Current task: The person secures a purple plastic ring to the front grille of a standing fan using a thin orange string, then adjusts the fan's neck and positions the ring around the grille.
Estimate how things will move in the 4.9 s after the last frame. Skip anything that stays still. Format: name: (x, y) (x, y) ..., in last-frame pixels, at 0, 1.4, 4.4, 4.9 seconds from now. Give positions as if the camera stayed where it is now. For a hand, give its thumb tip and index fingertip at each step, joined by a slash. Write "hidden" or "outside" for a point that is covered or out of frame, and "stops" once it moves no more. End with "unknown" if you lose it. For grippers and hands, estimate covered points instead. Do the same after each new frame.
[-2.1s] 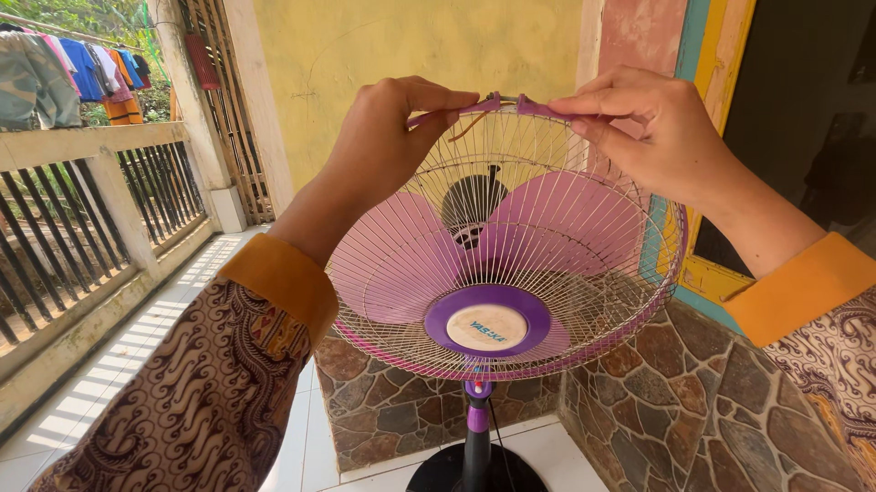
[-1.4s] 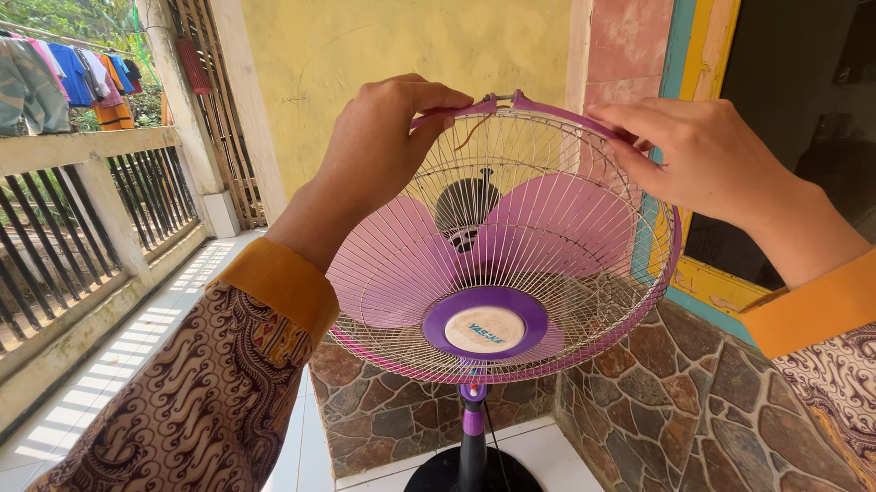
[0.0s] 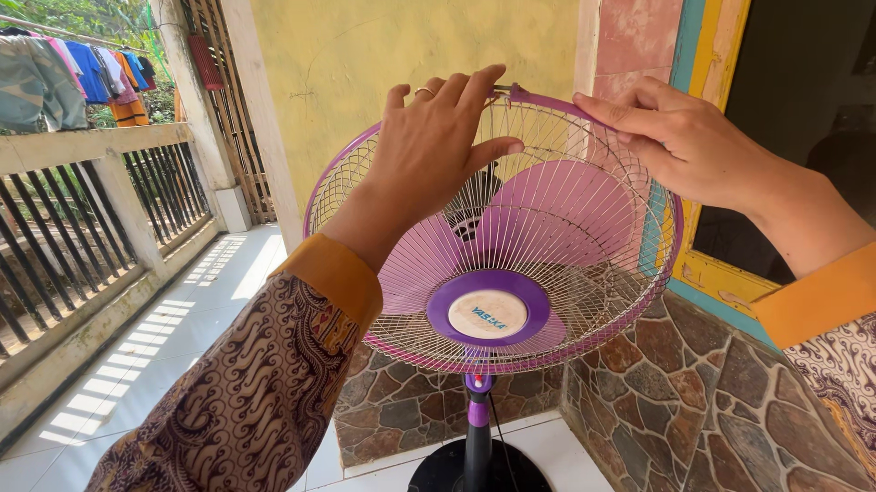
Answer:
purple plastic fan ring: (493, 230) (466, 201) (525, 194) (514, 203)
right hand: (624, 143)/(577, 106) (671, 247)/(675, 214) (448, 362)/(448, 348) (482, 474)/(467, 463)

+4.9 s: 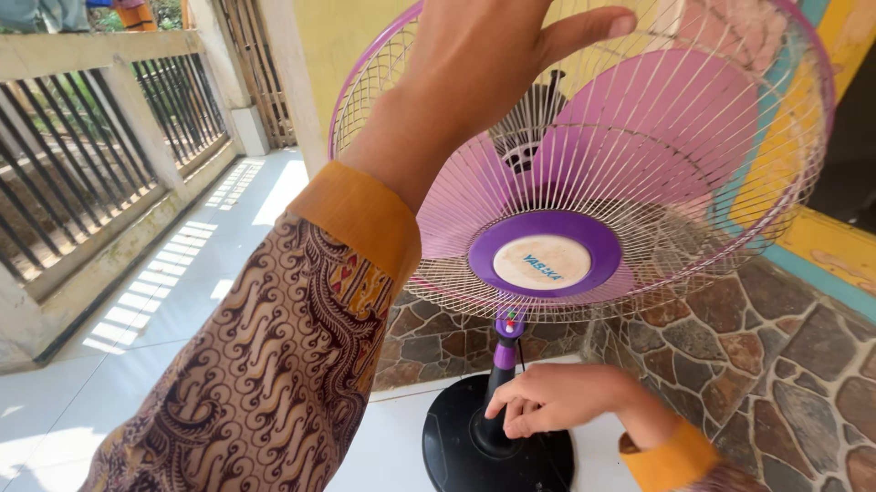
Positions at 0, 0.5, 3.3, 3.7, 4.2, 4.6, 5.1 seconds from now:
purple plastic fan ring: (588, 117) (596, 125) (578, 126) (584, 123) (595, 128) (589, 139) (636, 115)
right hand: (520, 426)/(502, 412) outside unknown

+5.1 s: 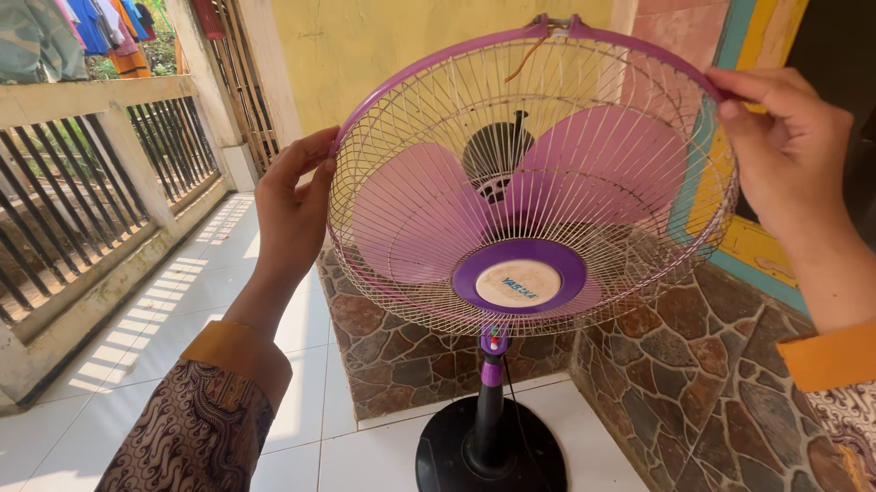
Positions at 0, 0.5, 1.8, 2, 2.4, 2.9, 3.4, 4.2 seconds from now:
purple plastic fan ring: (534, 172) (557, 182) (538, 203) stops
left hand: (331, 159)/(335, 129) (329, 194)/(325, 146) (385, 227)/(304, 153) (390, 235)/(309, 155) (461, 247)/(357, 123) (436, 381)/(340, 263) (435, 404)/(348, 289) (374, 458)/(252, 299)
right hand: (722, 107)/(718, 81) (744, 207)/(752, 149) (687, 238)/(787, 157) (691, 196)/(770, 123) (716, 220)/(796, 101) (716, 352)/(755, 248) (730, 371)/(758, 274) unknown

